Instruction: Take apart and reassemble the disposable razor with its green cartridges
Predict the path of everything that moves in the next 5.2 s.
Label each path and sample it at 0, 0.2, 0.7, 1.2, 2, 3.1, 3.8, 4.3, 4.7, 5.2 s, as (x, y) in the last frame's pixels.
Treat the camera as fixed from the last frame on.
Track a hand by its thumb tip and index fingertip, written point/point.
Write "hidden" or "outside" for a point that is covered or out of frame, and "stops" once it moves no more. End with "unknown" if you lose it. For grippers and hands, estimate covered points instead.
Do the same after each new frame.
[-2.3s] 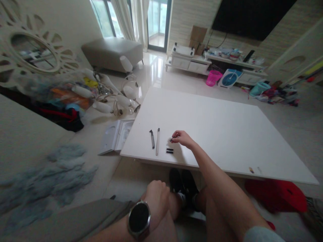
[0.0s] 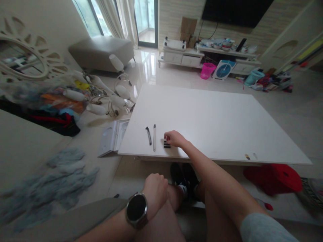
clear cartridge tray with cartridges: (167, 144) (167, 144) (167, 144) (166, 142) (155, 132) (148, 131) (150, 135) stops
black and green razor cartridge: (167, 140) (167, 142) (167, 142) (165, 140) (155, 127) (148, 127) (150, 130) (150, 130) (150, 130) (152, 128)
left hand: (168, 191)/(162, 190) (167, 191)/(162, 191) (167, 191)/(162, 191) (167, 191)/(163, 192) (156, 147)/(152, 156) (145, 126)/(151, 124) (150, 129)/(154, 128) (149, 130)/(153, 129) (154, 132)/(155, 130) (152, 131)/(156, 128)
right hand: (169, 141)/(165, 140) (170, 139)/(167, 140) (171, 143)/(169, 143) (169, 144)/(167, 139) (156, 138)/(154, 126) (149, 139)/(147, 130) (153, 135)/(150, 136) (157, 134)/(154, 129) stops

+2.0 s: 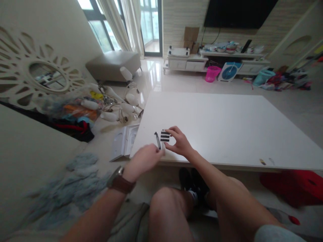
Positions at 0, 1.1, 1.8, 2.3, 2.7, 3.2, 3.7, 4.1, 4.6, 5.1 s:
clear cartridge tray with cartridges: (165, 136) (158, 137) (161, 140) (160, 139) (160, 140) (162, 139) (163, 139) (163, 139) (163, 140) (161, 142)
left hand: (166, 151)/(162, 160) (156, 132)/(161, 130) (161, 134)/(165, 134) (160, 135)/(164, 134) (164, 137)/(166, 136) (163, 136)/(166, 133) (166, 137)/(168, 134) (167, 137)/(168, 135) (165, 136)/(167, 135) (163, 137)/(165, 140)
right hand: (166, 142)/(164, 131) (160, 143)/(159, 135) (164, 140)/(161, 141) (167, 139)/(164, 135) (166, 140)/(162, 135) (166, 138)/(163, 134) (167, 136)/(166, 137) (168, 137)/(167, 138) (167, 136)/(166, 138) (163, 138)/(164, 138)

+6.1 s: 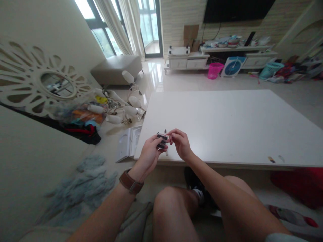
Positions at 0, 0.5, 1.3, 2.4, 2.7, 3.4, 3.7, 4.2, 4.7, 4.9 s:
clear cartridge tray with cartridges: (162, 141) (161, 140) (160, 139) (160, 141) (160, 140) (160, 140) (161, 141) (161, 141) (158, 142) (152, 142)
black and green razor cartridge: (163, 136) (161, 135) (160, 134) (162, 138) (161, 137) (161, 138) (162, 139) (161, 139) (158, 139) (151, 140)
left hand: (164, 138)/(166, 138) (159, 136)/(164, 136) (160, 137)/(162, 134) (161, 146)/(167, 142) (162, 145)/(166, 138) (160, 145)/(165, 134) (159, 147)/(165, 137) (160, 147)/(166, 138) (160, 144)/(158, 137) (154, 144)/(150, 138)
right hand: (171, 135)/(167, 136) (170, 135)/(169, 135) (161, 145)/(159, 141) (160, 146)/(163, 147) (160, 146)/(161, 145) (161, 146)/(161, 146) (159, 146)/(161, 147) (160, 148)/(162, 148) (162, 147)/(162, 139) (169, 144)/(168, 138)

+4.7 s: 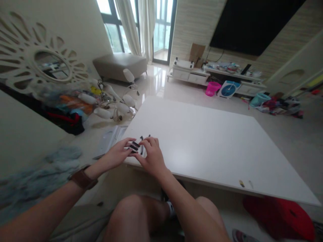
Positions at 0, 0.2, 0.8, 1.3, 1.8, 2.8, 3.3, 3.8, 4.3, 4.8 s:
grey and black razor handle: (142, 146) (142, 146) (142, 146) (142, 146) (142, 146) (142, 146) (142, 146) (142, 146) (144, 143) (135, 151)
clear cartridge tray with cartridges: (134, 147) (130, 146) (137, 150) (139, 148) (139, 153) (135, 152) (126, 150) stops
black and green razor cartridge: (136, 144) (130, 143) (136, 146) (140, 144) (142, 148) (144, 146) (148, 145) (159, 140) (160, 139) (153, 139)
left hand: (136, 149)/(137, 141) (131, 148)/(130, 140) (139, 149)/(136, 147) (142, 147)/(139, 145) (144, 151)/(144, 150) (137, 151)/(137, 148) (128, 150)/(124, 146) (142, 146)/(139, 144) (145, 146)/(144, 147) (139, 152)/(140, 155)
right hand: (135, 153)/(138, 145) (145, 151)/(145, 144) (149, 160)/(147, 155) (145, 149)/(141, 147) (145, 150)/(141, 149) (146, 148)/(144, 149) (150, 146)/(149, 148) (162, 143)/(160, 143) (160, 140)/(160, 141) (153, 139)/(153, 138)

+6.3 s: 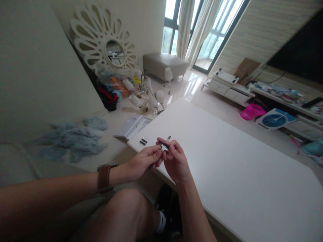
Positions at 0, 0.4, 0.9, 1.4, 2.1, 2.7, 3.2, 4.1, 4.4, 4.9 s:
grey and black razor handle: (156, 157) (158, 157) (158, 157) (157, 159) (156, 159) (156, 159) (156, 159) (154, 160) (151, 158) (147, 165)
black and green razor cartridge: (165, 145) (167, 144) (167, 143) (170, 142) (167, 143) (166, 143) (165, 145) (165, 144) (164, 144) (160, 146)
left hand: (163, 151)/(162, 161) (165, 151)/(163, 161) (164, 151)/(164, 159) (164, 153)/(163, 160) (164, 150)/(165, 158) (164, 149)/(165, 157) (165, 150)/(164, 158) (161, 148)/(161, 156) (159, 144)/(162, 155) (157, 146)/(154, 159)
right hand: (170, 146)/(171, 149) (172, 144)/(170, 142) (173, 144)/(167, 139) (178, 141)/(172, 136) (173, 143)/(166, 138) (172, 145)/(165, 141) (170, 148)/(169, 146) (171, 146)/(167, 140) (173, 143)/(172, 140) (157, 151)/(160, 142)

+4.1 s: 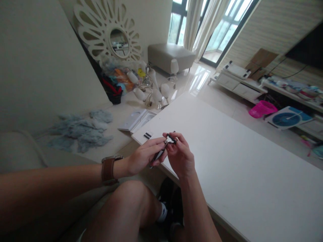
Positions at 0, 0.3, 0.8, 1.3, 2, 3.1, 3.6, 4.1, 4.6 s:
grey and black razor handle: (159, 155) (156, 153) (152, 159) (151, 160) (152, 159) (158, 156) (160, 160) stops
black and green razor cartridge: (171, 138) (170, 139) (165, 140) (164, 142) (164, 140) (165, 137) (172, 146) (176, 151) (176, 153)
left hand: (166, 143)/(166, 151) (165, 138)/(167, 150) (162, 140)/(159, 154) (162, 139)/(161, 155) (162, 138)/(161, 153) (167, 146)/(169, 149) (170, 156)/(167, 162) (172, 156)/(167, 167) (174, 157)/(168, 168)
right hand: (177, 141)/(173, 135) (179, 138)/(178, 135) (162, 146)/(165, 137) (160, 145)/(164, 143) (162, 144)/(165, 142) (171, 139)/(170, 137) (190, 137)/(179, 136) (204, 140)/(191, 125) (203, 137)/(190, 122)

